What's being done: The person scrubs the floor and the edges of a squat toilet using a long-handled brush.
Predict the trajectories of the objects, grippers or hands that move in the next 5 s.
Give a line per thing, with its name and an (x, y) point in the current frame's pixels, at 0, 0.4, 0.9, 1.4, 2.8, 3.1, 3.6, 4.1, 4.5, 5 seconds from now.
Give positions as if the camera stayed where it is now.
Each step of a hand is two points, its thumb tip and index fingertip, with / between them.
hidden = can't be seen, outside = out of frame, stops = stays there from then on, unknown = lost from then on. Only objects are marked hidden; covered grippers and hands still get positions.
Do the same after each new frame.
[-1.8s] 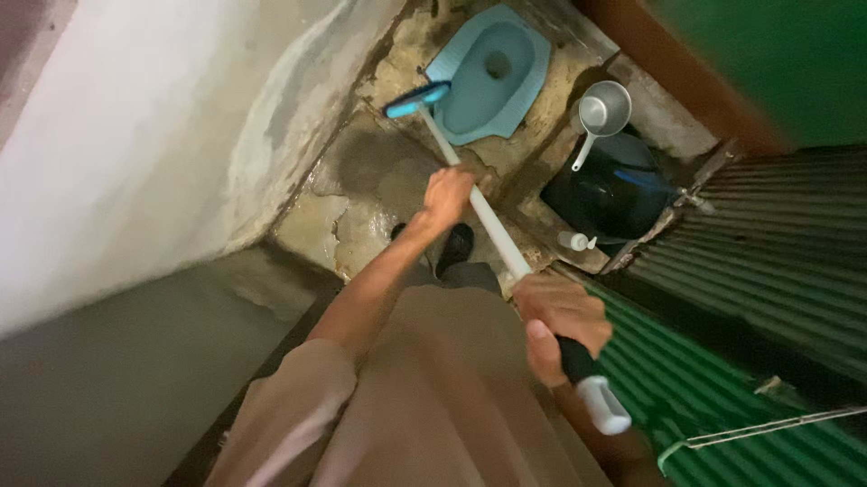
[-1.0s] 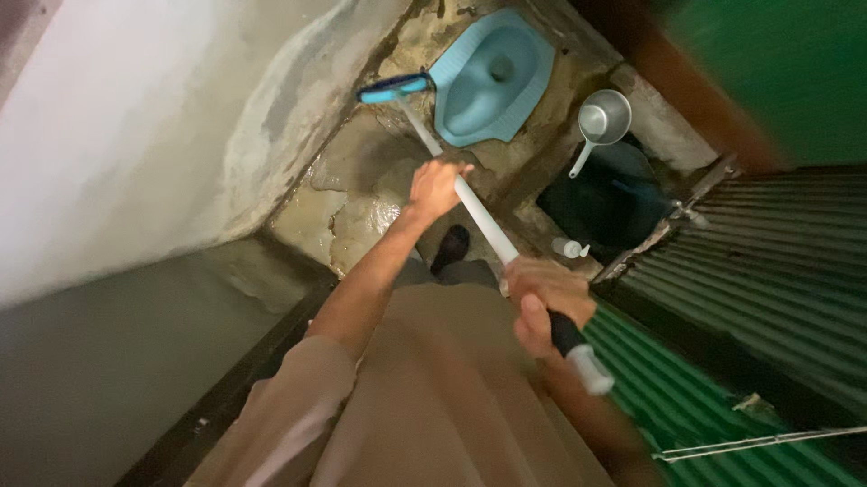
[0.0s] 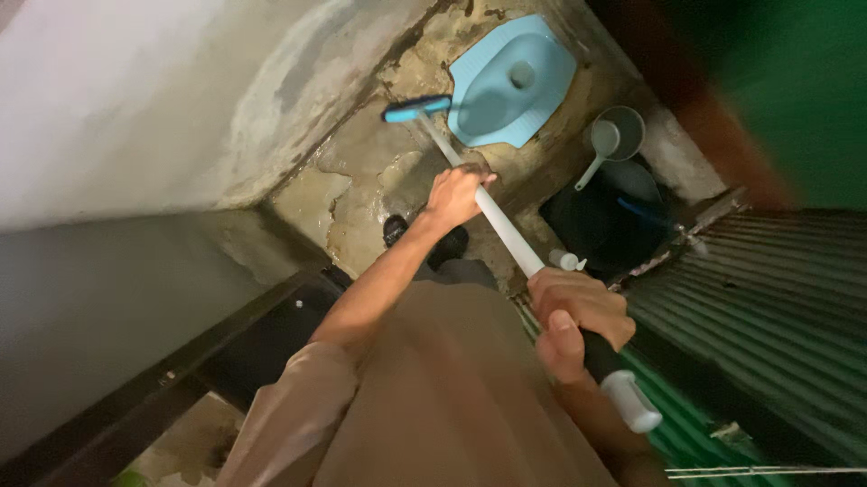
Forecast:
long-handled blue scrub brush: (492, 211) (484, 209) (447, 195) (431, 211) (406, 198) (415, 202) (410, 182) (414, 182) (412, 193) (410, 196)
left hand: (490, 184)/(482, 182) (489, 176)/(480, 177) (457, 165)/(445, 164) (450, 184)/(436, 187) (423, 167)/(418, 168) (432, 172)/(423, 174) (433, 150)/(422, 154) (436, 151)/(428, 149) (432, 162)/(419, 165) (438, 170)/(420, 171)
right hand: (557, 305)/(554, 329) (537, 311)/(540, 336) (466, 289)/(472, 311) (429, 323)/(443, 344) (394, 307)/(428, 322) (404, 317)/(435, 334) (389, 275)/(416, 300) (385, 271)/(411, 296) (403, 292)/(425, 315) (380, 297)/(403, 323)

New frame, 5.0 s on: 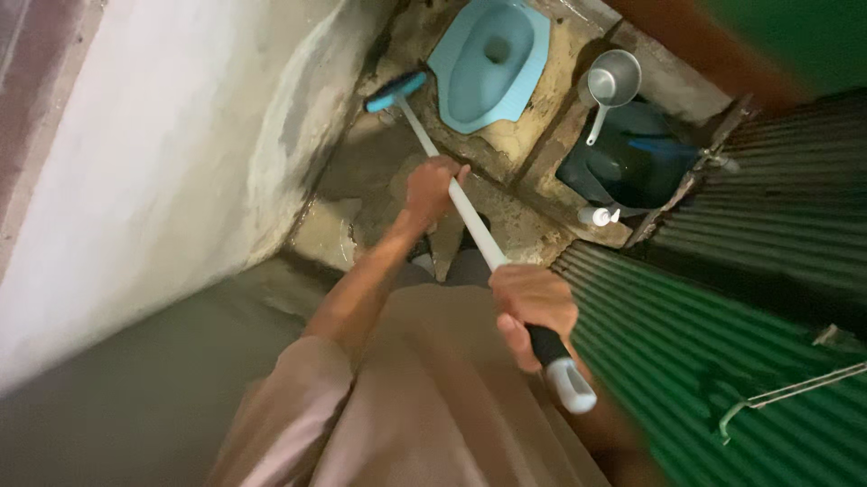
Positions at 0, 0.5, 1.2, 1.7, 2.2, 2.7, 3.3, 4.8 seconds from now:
long-handled blue scrub brush: (465, 207) (457, 223) (460, 245) (461, 242) (475, 268) (496, 288) (502, 303) (514, 318)
left hand: (469, 171)/(452, 177) (461, 179)/(446, 189) (464, 203)/(440, 211) (463, 193)/(452, 193) (472, 222)/(448, 228) (486, 239)/(459, 244) (490, 251)/(464, 259) (500, 255)/(477, 260)
right hand: (499, 315)/(521, 330) (485, 344)/(506, 359) (503, 380)/(520, 395) (504, 368)/(504, 384) (547, 400)/(540, 411) (577, 438)/(569, 443) (591, 462)/(584, 462) outside/(608, 483)

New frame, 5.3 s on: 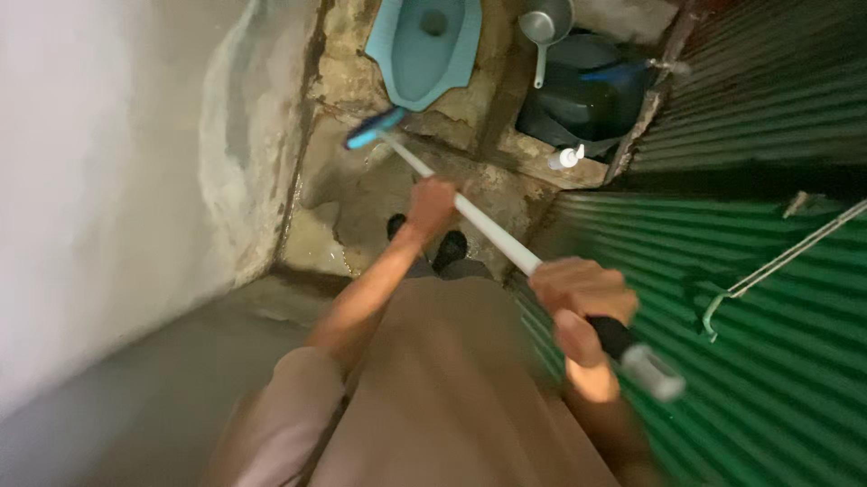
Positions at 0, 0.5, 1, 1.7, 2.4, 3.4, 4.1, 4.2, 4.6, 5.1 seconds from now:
long-handled blue scrub brush: (477, 218) (485, 221) (491, 216) (514, 216) (521, 216) (442, 193) (413, 169) (413, 169) (390, 151) (394, 152)
left hand: (471, 187)/(450, 203) (485, 199)/(464, 206) (484, 185)/(464, 205) (506, 183)/(484, 203) (506, 182)/(487, 197) (451, 180)/(434, 187) (426, 169)/(420, 167) (426, 176)/(421, 172) (411, 159)/(403, 164) (420, 171)/(400, 176)
right hand: (562, 316)/(578, 327) (566, 322)/(584, 332) (573, 303)/(588, 311) (609, 313)/(625, 318) (634, 314)/(639, 323) (500, 273)/(528, 291) (443, 223)/(476, 252) (445, 223)/(476, 252) (410, 188)/(438, 220) (390, 148)/(411, 195)

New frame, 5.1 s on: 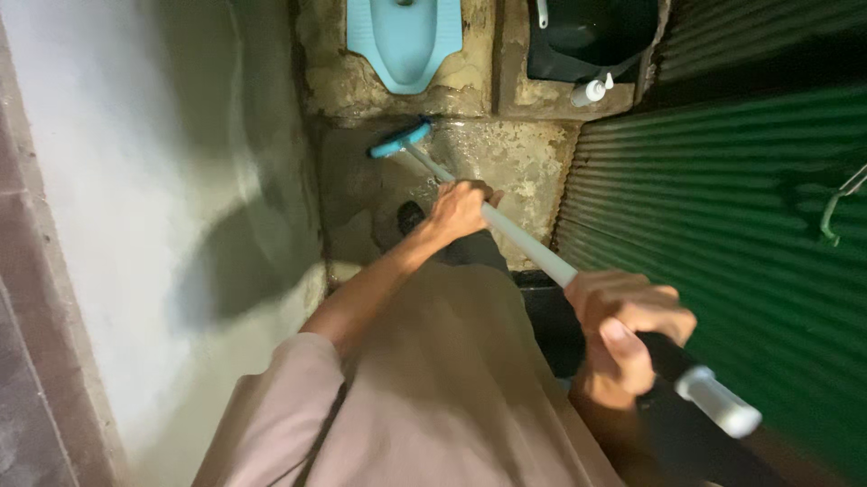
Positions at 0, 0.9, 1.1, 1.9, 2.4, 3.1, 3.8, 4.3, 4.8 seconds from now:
long-handled blue scrub brush: (501, 223) (483, 220) (487, 220) (499, 229) (500, 228) (479, 216) (472, 213) stops
left hand: (497, 202)/(477, 210) (490, 189)/(477, 192) (493, 193)/(480, 196) (494, 192)/(487, 194) (496, 193)/(487, 195) (486, 188)/(467, 196) (483, 196)/(460, 204) stops
right hand: (610, 329)/(619, 343) (526, 305)/(530, 318) (521, 310)/(532, 317) (532, 340)/(561, 339) (535, 333)/(564, 338) (522, 342)/(542, 344) (495, 326)/(522, 340) (496, 324)/(521, 340) (490, 313)/(512, 329)

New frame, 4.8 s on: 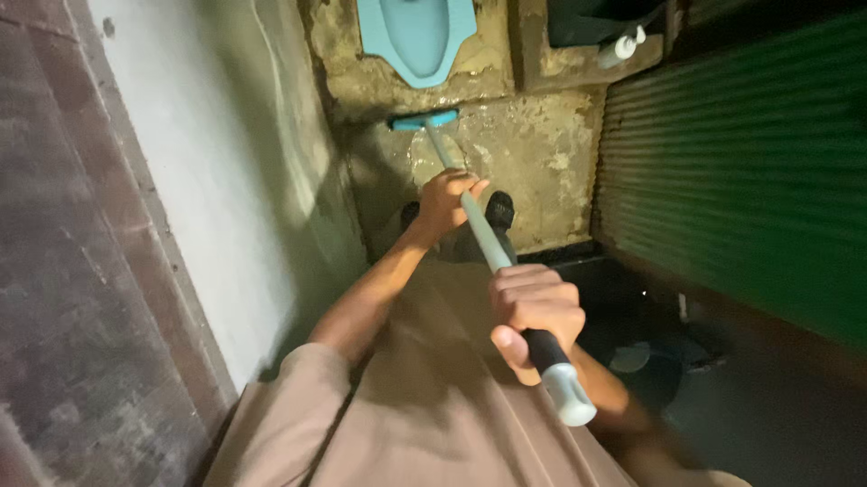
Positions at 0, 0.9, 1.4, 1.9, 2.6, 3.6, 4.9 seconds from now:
long-handled blue scrub brush: (475, 215) (471, 208) (470, 208) (451, 209) (451, 205) (464, 203) (449, 209)
left hand: (486, 184)/(470, 194) (486, 186)/(467, 197) (486, 182)/(470, 192) (464, 178)/(448, 190) (461, 174)/(449, 184) (476, 186)/(469, 182) (459, 182)/(446, 192)
right hand: (497, 323)/(523, 332) (490, 303)/(512, 318) (479, 286)/(507, 305) (470, 294)/(494, 312) (469, 286)/(492, 305) (460, 283)/(492, 305) (462, 293)/(493, 310)

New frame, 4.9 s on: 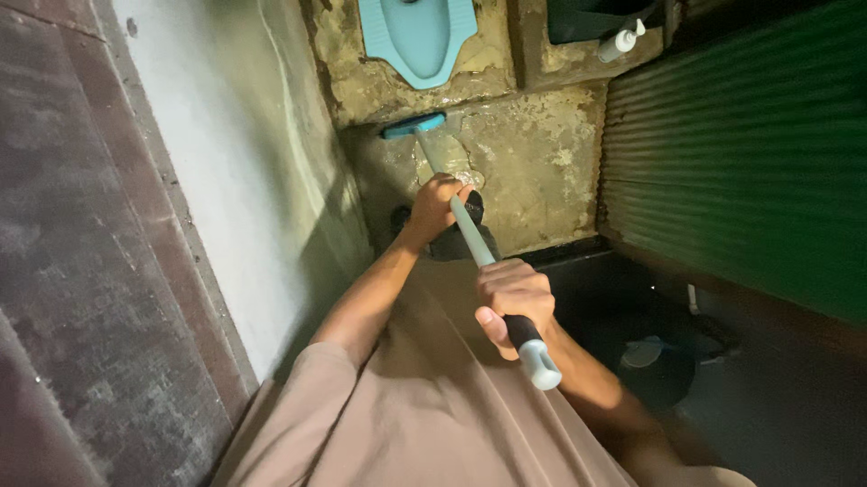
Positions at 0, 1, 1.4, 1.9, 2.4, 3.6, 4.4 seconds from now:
long-handled blue scrub brush: (463, 219) (451, 219) (437, 221) (437, 222) (418, 218) (408, 211) (415, 209)
left hand: (472, 190)/(459, 200) (467, 191)/(457, 197) (450, 189)/(439, 197) (452, 195)/(444, 198) (435, 190)/(428, 193) (424, 177)/(410, 194) (429, 175)/(417, 191)
right hand: (481, 304)/(511, 319) (439, 296)/(468, 314) (433, 294)/(459, 312) (438, 305)/(467, 322) (410, 294)/(441, 311) (399, 283)/(430, 297) (419, 288)/(445, 303)

